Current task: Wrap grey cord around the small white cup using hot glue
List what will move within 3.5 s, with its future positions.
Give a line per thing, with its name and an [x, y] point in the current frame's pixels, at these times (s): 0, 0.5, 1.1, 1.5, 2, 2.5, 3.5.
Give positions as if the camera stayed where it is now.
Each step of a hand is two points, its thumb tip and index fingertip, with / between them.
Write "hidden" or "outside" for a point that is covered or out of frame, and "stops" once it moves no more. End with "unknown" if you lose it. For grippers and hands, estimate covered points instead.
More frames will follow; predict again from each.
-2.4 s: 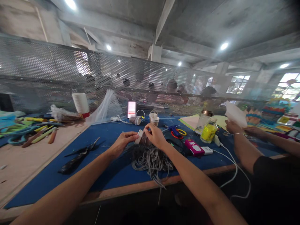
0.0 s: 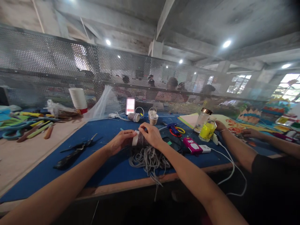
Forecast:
right hand: [141, 129]/[140, 129] [140, 128]/[140, 129] [139, 129]/[139, 129] [137, 130]/[137, 130] [140, 128]/[139, 129] [140, 128]/[140, 129] [144, 123]/[143, 130]

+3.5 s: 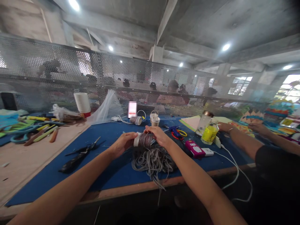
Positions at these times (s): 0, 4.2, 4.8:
small white cup wrapped in cord: [142, 141] [139, 135] [141, 136]
blue hot glue gun: [173, 130] [152, 131] [152, 131]
right hand: [147, 126]/[145, 133] [151, 137]/[152, 138] [151, 137]/[153, 138]

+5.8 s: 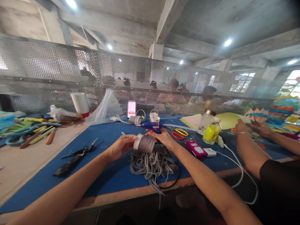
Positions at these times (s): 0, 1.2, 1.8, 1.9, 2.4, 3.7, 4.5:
small white cup wrapped in cord: [144, 143] [137, 133] [135, 132] [135, 132] [135, 132] stops
blue hot glue gun: [154, 126] [155, 126] [150, 132] stops
left hand: [138, 138]/[141, 141] [131, 131]/[135, 131] [130, 130]/[133, 130] [131, 130]/[134, 130] [131, 130]/[134, 130] [131, 131]/[135, 131] [132, 131]/[136, 132]
right hand: [150, 133]/[147, 131] [151, 133]/[152, 136] [148, 140]/[150, 140] [148, 140]/[150, 139] [148, 139]/[150, 138] [148, 138]/[149, 137] [148, 137]/[150, 136]

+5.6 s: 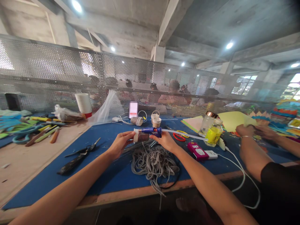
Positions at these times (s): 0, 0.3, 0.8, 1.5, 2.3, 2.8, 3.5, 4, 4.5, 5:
small white cup wrapped in cord: [140, 136] [140, 136] [139, 133] [138, 133] [140, 134] [139, 136] [142, 139] [143, 140] stops
blue hot glue gun: [154, 131] [154, 131] [157, 127] [172, 125] [171, 128] [171, 131] stops
left hand: [136, 133]/[140, 133] [136, 133]/[139, 133] [133, 131]/[136, 131] [132, 131]/[135, 130] [134, 132]/[138, 132] [134, 132]/[138, 132] [138, 135]/[142, 136] [139, 136]/[143, 138] [140, 137]/[144, 139] [140, 137]/[143, 141]
right hand: [151, 136]/[153, 136] [151, 136]/[153, 137] [154, 133]/[154, 136] [173, 130]/[176, 126] [162, 129]/[159, 124] [149, 133]/[148, 133] [146, 133]/[145, 133] [145, 135]/[145, 134] [143, 134]/[144, 134] [145, 133]/[146, 133]

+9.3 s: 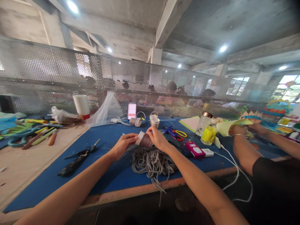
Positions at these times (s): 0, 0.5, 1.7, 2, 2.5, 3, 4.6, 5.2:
small white cup wrapped in cord: [144, 140] [144, 141] [144, 142] [144, 143] [143, 143] [144, 142] hidden [146, 128]
grey cord: [153, 162] [153, 163] [153, 163] [153, 163] [153, 163] [153, 163] [164, 161] [164, 161]
right hand: [148, 132]/[148, 132] [147, 134]/[147, 133] [147, 134]/[147, 133] [147, 134]/[147, 134] [146, 135]/[147, 134] [147, 134]/[147, 133] [117, 155]/[116, 154] [162, 124]/[160, 124]

